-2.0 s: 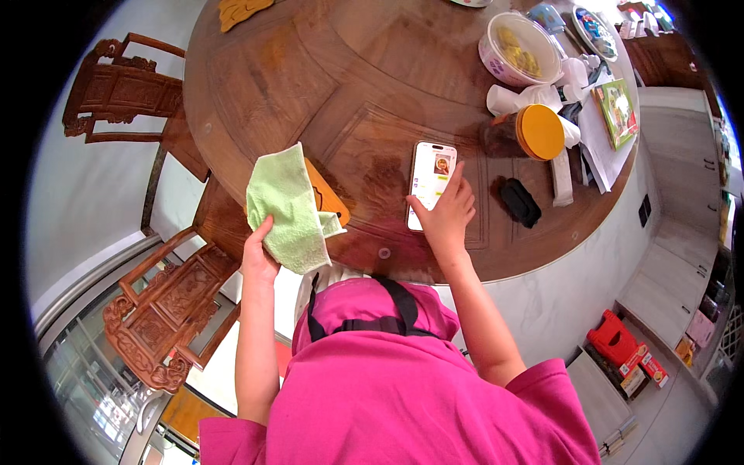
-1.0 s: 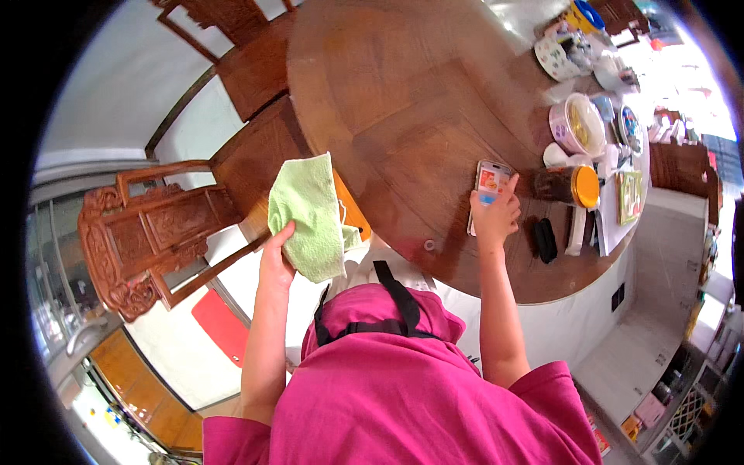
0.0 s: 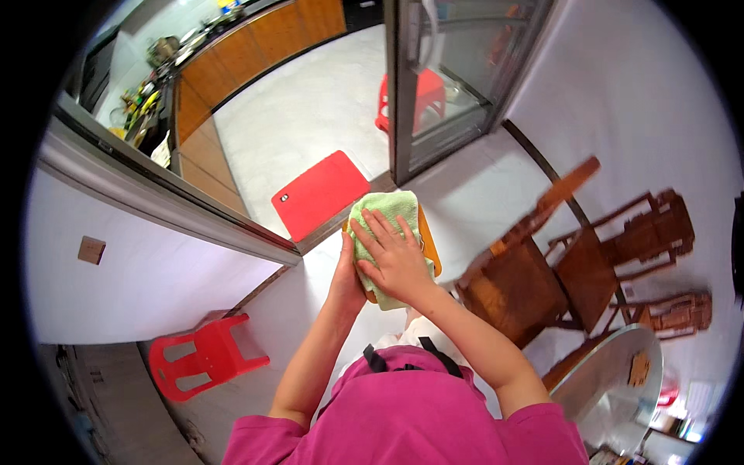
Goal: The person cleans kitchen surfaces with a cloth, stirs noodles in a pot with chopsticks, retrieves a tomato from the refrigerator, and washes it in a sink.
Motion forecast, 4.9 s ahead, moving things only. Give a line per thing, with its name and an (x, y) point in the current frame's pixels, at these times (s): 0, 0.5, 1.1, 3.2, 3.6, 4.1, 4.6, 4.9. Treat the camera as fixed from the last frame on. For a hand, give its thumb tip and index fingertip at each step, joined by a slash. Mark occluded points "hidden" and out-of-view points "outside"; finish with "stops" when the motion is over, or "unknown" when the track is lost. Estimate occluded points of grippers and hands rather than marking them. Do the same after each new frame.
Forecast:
light green cloth: (387, 238) (355, 138) (290, 65) (207, 58) (197, 51) (180, 70) (166, 88) (161, 95)
wooden trivet with fish cutout: (423, 246) (355, 170) (275, 113) (199, 61) (187, 65) (173, 76) (162, 90) (165, 88)
left hand: (342, 233)/(367, 224) (318, 154)/(342, 159) (249, 111)/(268, 112) (189, 64)/(195, 65) (175, 70)/(182, 70) (163, 82)/(169, 80) (152, 96)/(156, 99) (156, 94)/(160, 97)
right hand: (360, 261)/(355, 222) (348, 116)/(359, 125) (296, 43)/(292, 55) (205, 52)/(205, 59) (198, 44)/(196, 50) (178, 70)/(175, 71) (166, 91)/(161, 91) (160, 98)/(155, 98)

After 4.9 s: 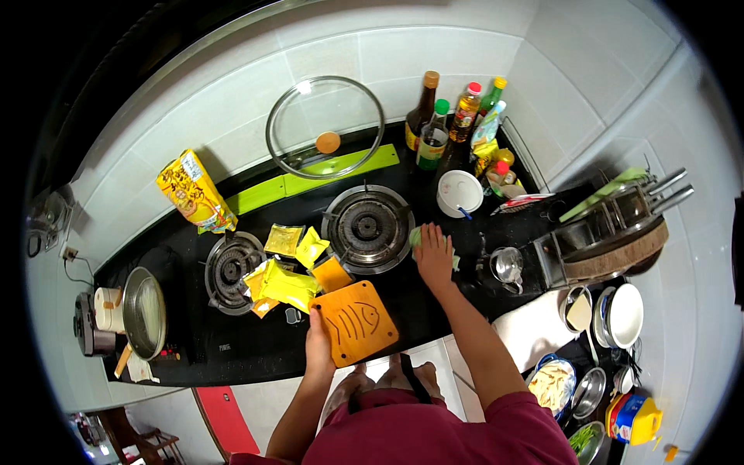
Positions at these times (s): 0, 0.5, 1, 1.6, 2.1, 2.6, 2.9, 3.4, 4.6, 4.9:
light green cloth: (430, 246) (432, 270) (438, 268) (411, 286) (411, 303) (408, 303) (398, 335) hidden (428, 276) (419, 285)
wooden trivet with fish cutout: (355, 322) (340, 308) (308, 301) (302, 304) (306, 306) (333, 309) (401, 299) (435, 293) (521, 327) (521, 327)
left hand: (310, 310)/(332, 303) (299, 295)/(320, 289) (271, 288)/(292, 281) (268, 292)/(287, 285) (269, 295)/(288, 286) (297, 293)/(314, 284) (371, 280)/(385, 274) (401, 276)/(411, 272) (438, 300)/(441, 291) (384, 292)/(389, 287)
right hand: (417, 246)/(425, 225) (415, 285)/(416, 262) (420, 277)/(428, 256) (395, 308)/(395, 282) (396, 326)/(394, 301) (379, 326)/(384, 301) (380, 340)/(379, 325) (383, 343)/(380, 332) (420, 294)/(429, 280) (402, 296)/(408, 275)

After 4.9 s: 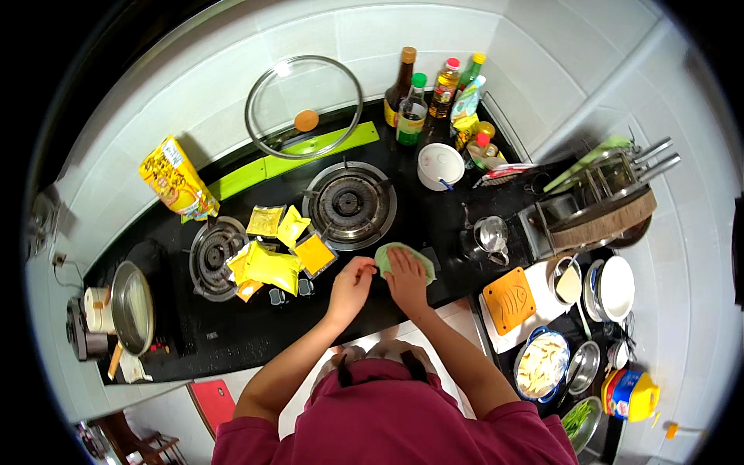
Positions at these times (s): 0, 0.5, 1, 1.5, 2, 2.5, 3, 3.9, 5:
light green cloth: (403, 262) (426, 281) (433, 319) (476, 277) (495, 231) (448, 220) (490, 225) (480, 234) (458, 244)
steel oil pot with hinged lid: (487, 237) (487, 237) (468, 229) (473, 224) (436, 227) (418, 228) (408, 228) (410, 212) (410, 220)
left hand: (367, 268)/(372, 263) (513, 270)/(500, 269) (482, 245)/(469, 255) (474, 255)/(466, 259) (438, 268)/(429, 271) (421, 268)/(413, 270) (405, 264)/(401, 267) (392, 234)/(382, 254) (390, 242)/(379, 262)
right hand: (387, 273)/(392, 251) (424, 286)/(429, 275) (448, 292)/(444, 287) (491, 274)/(483, 273) (484, 225)/(503, 217) (434, 228)/(439, 208) (479, 233)/(483, 213) (465, 244)/(473, 221) (448, 259)/(447, 233)

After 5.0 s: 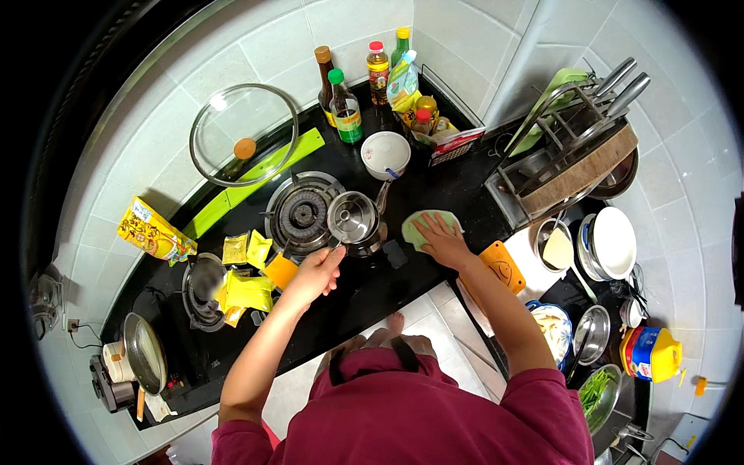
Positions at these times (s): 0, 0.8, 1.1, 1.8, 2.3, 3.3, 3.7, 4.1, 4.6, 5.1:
light green cloth: (430, 229) (414, 211) (410, 222) (373, 205) (386, 213) (364, 216) (361, 213) (353, 215) (415, 204) (460, 196)
steel oil pot with hinged lid: (356, 221) (296, 208) (263, 194) (334, 218) (351, 231) (349, 284) (347, 283) (347, 283) (355, 273) (355, 282)
left hand: (341, 247)/(337, 268) (234, 227)/(230, 243) (191, 199)/(201, 171) (271, 224)/(272, 239) (286, 222)/(276, 257) (294, 294)/(292, 293) (292, 304)/(290, 294) (290, 296)/(290, 289) (302, 270)/(298, 296) (311, 271)/(320, 296)
right hand: (423, 247)/(416, 221) (405, 228)/(400, 207) (403, 238)/(402, 218) (387, 201)/(356, 192) (395, 215)/(365, 205) (387, 217)/(347, 225) (384, 215)/(345, 227) (367, 224)/(340, 234) (360, 240)/(335, 240) (463, 184)/(458, 184)

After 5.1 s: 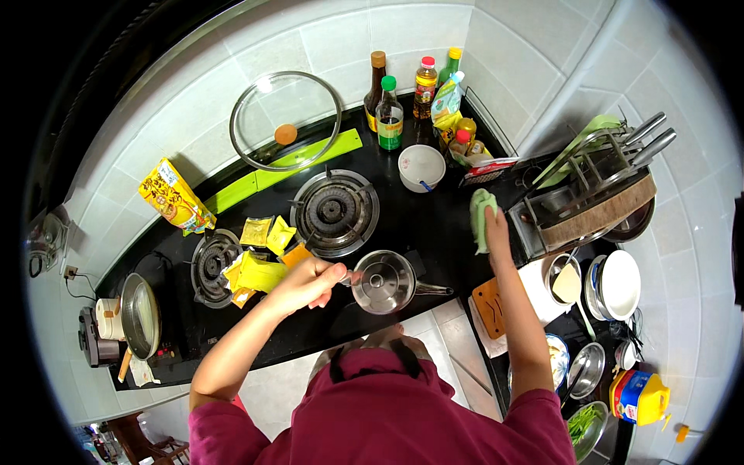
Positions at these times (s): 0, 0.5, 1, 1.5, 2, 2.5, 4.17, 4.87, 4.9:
light green cloth: (481, 219) (426, 221) (423, 274) (373, 292) (326, 308) (260, 338) (289, 328) (361, 263) (377, 260)
steel oil pot with hinged lid: (384, 281) (401, 252) (459, 221) (464, 225) stops
left hand: (339, 265)/(338, 291) (367, 248)/(354, 279) (436, 216)/(429, 249) (448, 223)/(443, 248) (352, 256)/(358, 261) (237, 308)/(250, 307) (239, 349)/(245, 349) (325, 341)/(328, 331) (330, 340)/(332, 327)
right hand: (487, 207)/(482, 206) (416, 235)/(419, 215) (425, 285)/(424, 270) (395, 304)/(386, 287) (341, 320)/(326, 308) (272, 337)/(265, 329) (292, 327)/(284, 314) (382, 256)/(389, 245) (380, 256)/(392, 241)

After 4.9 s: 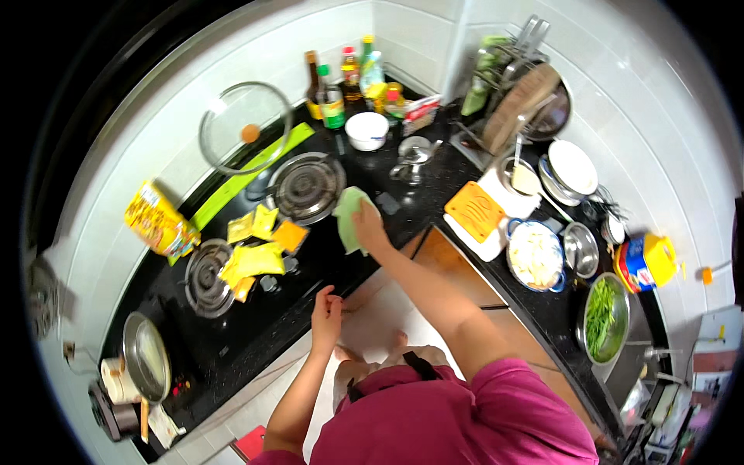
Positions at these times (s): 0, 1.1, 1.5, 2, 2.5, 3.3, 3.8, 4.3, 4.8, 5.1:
light green cloth: (352, 217) (373, 208) stops
black chopsticks: hidden (569, 267) (572, 258) (535, 235) (266, 320) (157, 339) (149, 351) (146, 360) (146, 368) (156, 348)
bundle of white noodles: (151, 355) (151, 355) (151, 355) (151, 355) (151, 355) (151, 355) (151, 367) (152, 365) (145, 371) (145, 372)
left hand: (336, 300)/(334, 289) (366, 233)/(362, 204) (356, 255)/(354, 223) (356, 279)/(339, 250) (268, 360)/(236, 350) (200, 424)/(185, 424) (175, 417)/(159, 414) (157, 408)/(139, 403) stops
right hand: (354, 211)/(359, 197) (576, 295)/(575, 272) (565, 278)/(564, 269) (520, 212)/(516, 229) (280, 293)/(289, 308) (149, 324)/(157, 329) (145, 333)/(151, 343) (144, 349)/(150, 352) (143, 357)/(150, 357) (150, 335)/(159, 338)

